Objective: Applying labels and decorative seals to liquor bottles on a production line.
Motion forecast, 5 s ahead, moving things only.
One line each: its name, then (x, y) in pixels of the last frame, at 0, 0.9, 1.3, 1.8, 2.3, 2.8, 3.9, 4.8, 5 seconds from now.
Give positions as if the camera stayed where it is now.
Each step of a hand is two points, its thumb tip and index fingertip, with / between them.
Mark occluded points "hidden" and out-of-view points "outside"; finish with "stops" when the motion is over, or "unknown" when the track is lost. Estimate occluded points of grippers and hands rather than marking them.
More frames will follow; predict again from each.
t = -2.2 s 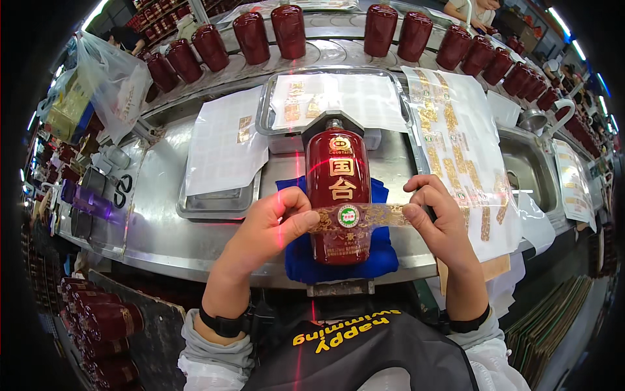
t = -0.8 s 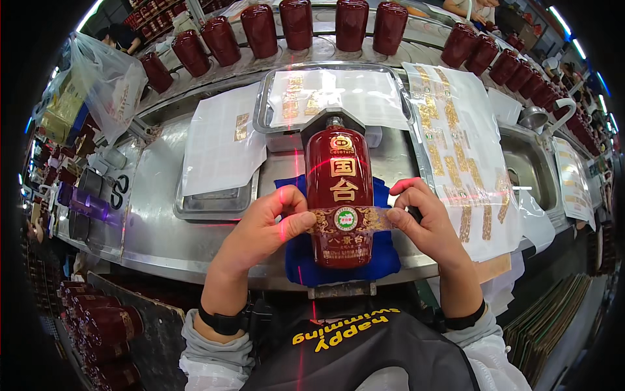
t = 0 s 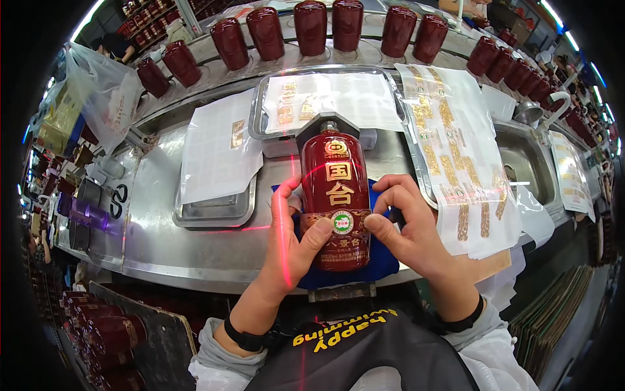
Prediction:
green plastic scraper: (394, 215) (394, 215) (394, 215) (394, 215) (357, 253) (363, 251) (352, 285) hidden hidden
left hand: (332, 221)/(303, 177) (333, 223)/(301, 178) (341, 223)/(301, 177) (336, 221)/(301, 176) (334, 217)/(302, 174) (322, 263)/(301, 186) (330, 266)/(299, 197) (300, 225)/(300, 209) (265, 224)/(313, 219)
right hand: (369, 222)/(382, 213) (358, 224)/(376, 209) (354, 228)/(378, 209) (355, 226)/(375, 205) (376, 275)/(365, 267) (381, 275)/(366, 263) (373, 279)/(367, 263) (368, 262)/(356, 224) (368, 261)/(357, 223)

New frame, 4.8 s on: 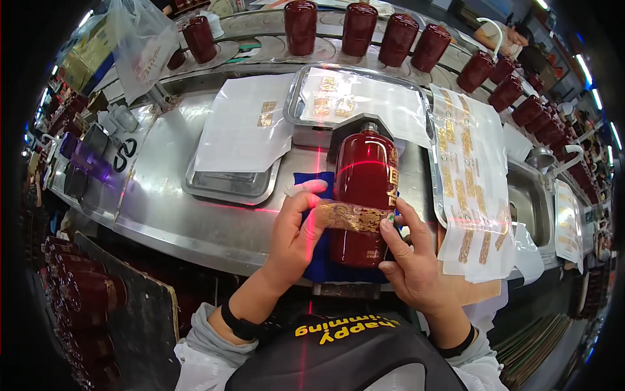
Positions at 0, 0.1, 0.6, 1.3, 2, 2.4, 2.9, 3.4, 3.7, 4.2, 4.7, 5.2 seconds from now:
gold decorative label strip with green seal: (353, 218) (355, 218) (359, 220) (365, 219) (359, 218) (361, 219) (356, 219) (367, 218) (358, 214) (354, 217) (358, 218) (359, 217)
green plastic scraper: hidden hidden hidden hidden hidden hidden (389, 230) (403, 240) (403, 234) (382, 245) (400, 195) (386, 233)
left hand: (323, 216)/(323, 200) (292, 207)/(336, 212) (327, 218)/(326, 222) (358, 265)/(335, 203) (355, 261)/(327, 190) (359, 265)/(339, 190) (357, 263)/(328, 189) (343, 261)/(369, 216) (352, 256)/(399, 220) (345, 260)/(326, 196) (346, 259)/(322, 195) (352, 263)/(339, 198)

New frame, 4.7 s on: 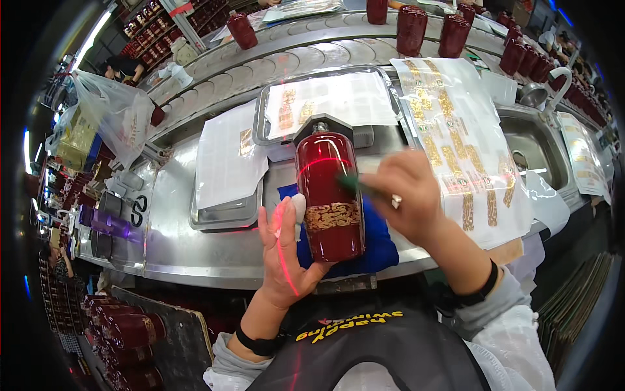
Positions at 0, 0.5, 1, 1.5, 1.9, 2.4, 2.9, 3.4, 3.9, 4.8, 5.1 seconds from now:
green plastic scraper: (353, 184) (354, 223) (354, 268) (347, 275) (350, 257) (353, 244) (348, 221) (352, 260) (347, 267) (385, 214) (397, 214)
left hand: (335, 255)/(289, 203) (343, 258)/(301, 202) (341, 254)/(285, 200) (340, 255)/(293, 198) (343, 255)/(300, 198) (343, 257)/(301, 199) (342, 258)/(299, 197) (341, 256)/(296, 201) (351, 258)/(300, 196) (329, 235)/(294, 179) (299, 213)/(296, 173)
right hand: (366, 201)/(369, 185) (363, 233)/(356, 213) (365, 258)/(353, 242) (361, 279)/(343, 267) (363, 265)/(348, 250) (358, 251)/(354, 237) (366, 234)/(355, 218) (363, 254)/(350, 237) (365, 274)/(347, 257) (388, 201)/(385, 196) (399, 201)/(397, 196)

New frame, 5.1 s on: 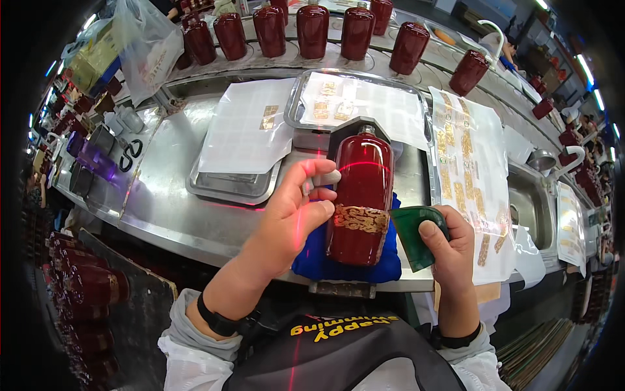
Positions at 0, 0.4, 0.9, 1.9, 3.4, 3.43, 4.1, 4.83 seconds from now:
green plastic scraper: (417, 234) (417, 233) (419, 232) (404, 221) hidden hidden (412, 226) (364, 222)
left hand: (329, 209)/(332, 167) (328, 202)/(330, 176) (334, 212)/(323, 210) (352, 217)/(335, 210) (367, 266)/(357, 212) (366, 267)/(354, 213) (352, 261)/(325, 199) (355, 261)/(328, 201)
right hand: (423, 223)/(419, 217) (423, 223)/(420, 219) (422, 225)/(418, 212) (396, 245)/(381, 215) (373, 257)/(368, 226) (373, 257)/(369, 225) (397, 236)/(408, 204) (377, 277)/(360, 264)

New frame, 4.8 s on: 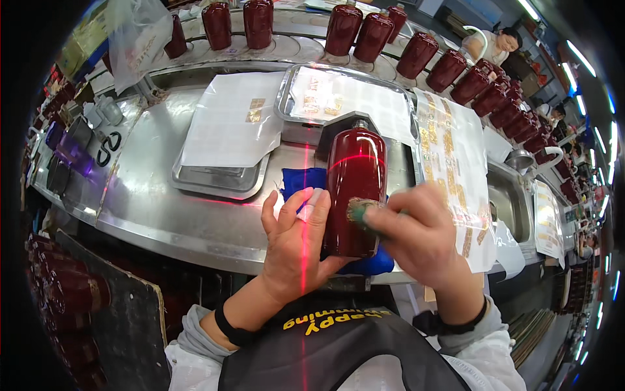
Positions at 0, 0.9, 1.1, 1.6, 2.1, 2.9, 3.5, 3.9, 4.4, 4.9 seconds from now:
dark red liquor bottle: (354, 191) (348, 190) (347, 191) (331, 185) (340, 186) (354, 188) (357, 191) (362, 192) stops
gold decorative label strip with green seal: (361, 209) (357, 209) (351, 207) (338, 204) (345, 205) (355, 205) (362, 213) (374, 209) stops
green plastic scraper: (362, 214) (377, 253) hidden hidden hidden (506, 268) (402, 239) stops
white backing paper sheet: (508, 249) (508, 249) (508, 249) (506, 248) (521, 267) hidden hidden hidden hidden hidden
left hand: (348, 255)/(323, 194) (342, 253)/(320, 187) (331, 255)/(300, 180) (317, 252)/(283, 180) unknown
right hand: (376, 269)/(362, 256) (378, 262)/(387, 242) (459, 250)/(461, 232) (503, 252)/(501, 231) (528, 275)/(529, 272) (514, 266)/(518, 252) (400, 247)/(418, 222) (395, 248)/(406, 226) (389, 317)/(393, 306) (403, 293)/(400, 285)

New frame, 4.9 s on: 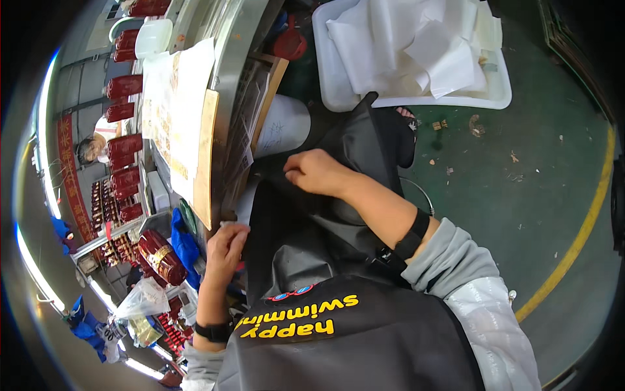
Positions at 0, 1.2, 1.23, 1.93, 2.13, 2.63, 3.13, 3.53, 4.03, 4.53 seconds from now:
left hand: (245, 236)/(247, 233) (282, 215)/(277, 211) (283, 216)/(278, 213) (270, 240)/(270, 238) (265, 236)/(265, 234) (248, 218)/(250, 217) (234, 233)/(234, 234) (239, 233)/(234, 232) (229, 230)/(220, 229) (248, 239)/(238, 238)
right hand: (288, 177)/(286, 170) (307, 156)/(308, 146) (306, 156)/(307, 144) (316, 156)/(321, 145) (320, 167)/(323, 155) (295, 159)/(297, 157) (291, 145)/(293, 145) (279, 151)/(284, 150) (285, 160)/(289, 159) (308, 163)/(312, 159)

